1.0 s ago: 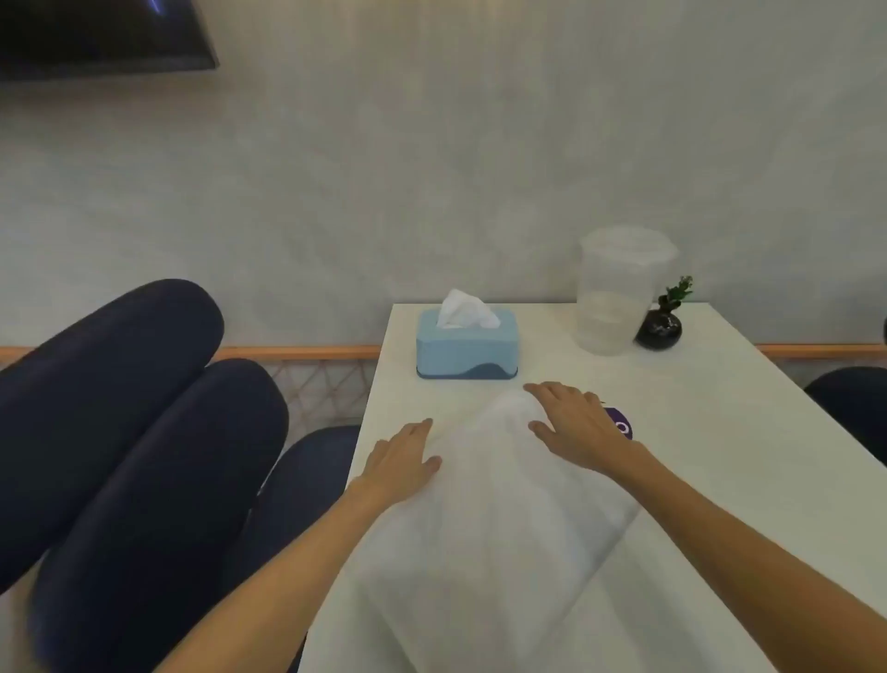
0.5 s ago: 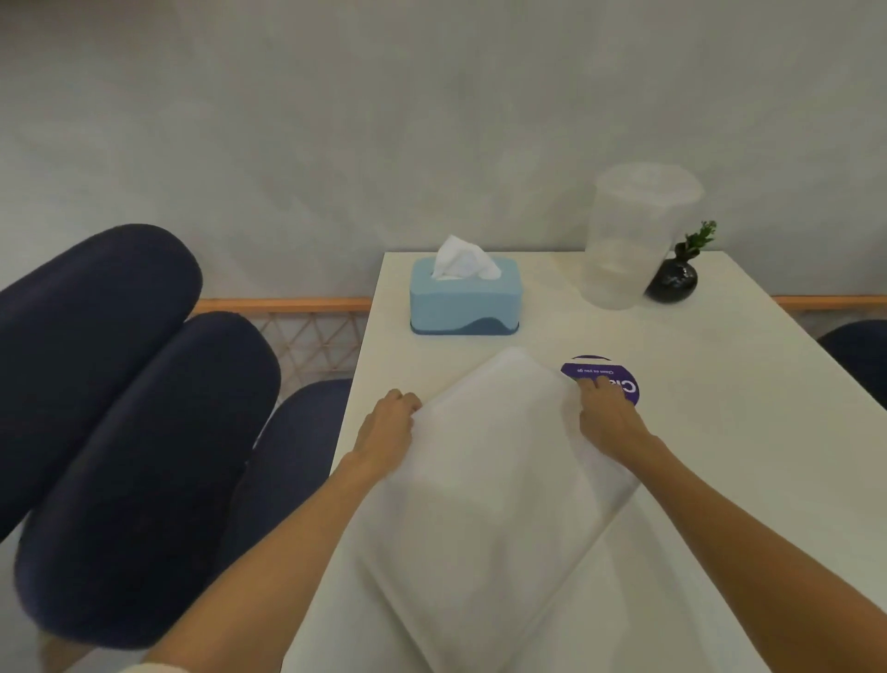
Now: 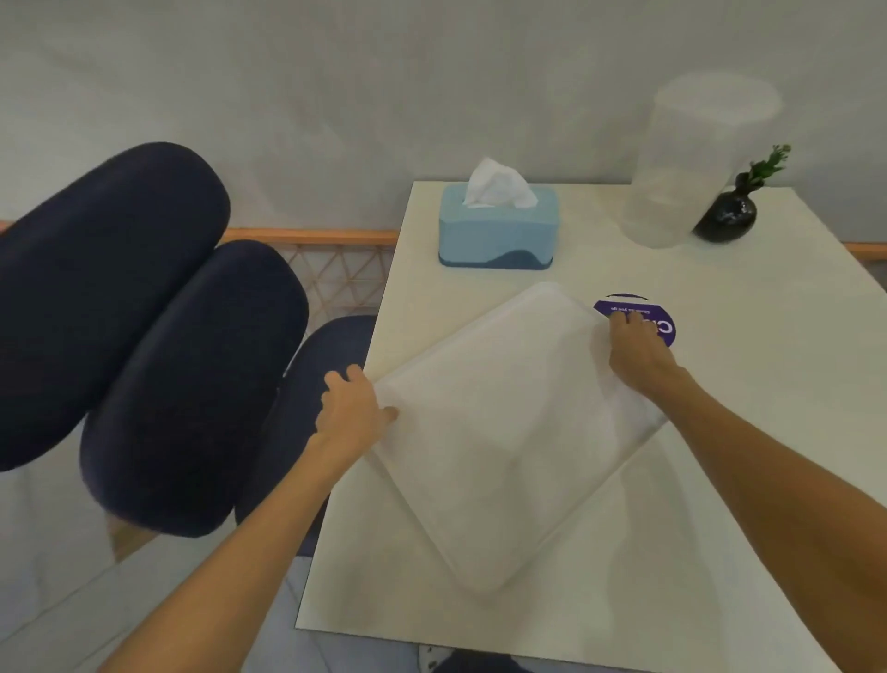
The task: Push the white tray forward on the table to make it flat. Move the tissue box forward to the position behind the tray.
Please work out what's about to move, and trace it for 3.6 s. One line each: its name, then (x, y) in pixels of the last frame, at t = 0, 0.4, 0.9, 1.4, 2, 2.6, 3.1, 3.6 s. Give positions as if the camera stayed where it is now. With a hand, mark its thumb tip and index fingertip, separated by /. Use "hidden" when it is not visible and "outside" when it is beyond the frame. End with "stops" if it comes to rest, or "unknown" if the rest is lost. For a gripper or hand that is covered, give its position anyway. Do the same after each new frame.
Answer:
white rectangular tray: (510, 425) (514, 422) (521, 409) (507, 368) (507, 354) (501, 354) (497, 367) (497, 367)
blue tissue box: (499, 226) (499, 226) (499, 226) (499, 226) (499, 226) (499, 226) (499, 226) (479, 210)
left hand: (396, 410)/(356, 378) (366, 393)/(349, 373) (378, 380)/(370, 373) (385, 316)/(383, 321) (385, 303)/(391, 301) (384, 304)/(383, 294) (433, 202)/(417, 212) (442, 194)/(439, 201)
right hand: (630, 348)/(623, 324) (648, 365)/(641, 331) (667, 382)/(665, 366) (647, 372)/(646, 360) (647, 361)/(642, 347) (644, 355)/(637, 340) (582, 224)/(589, 214) (517, 192)/(534, 179)

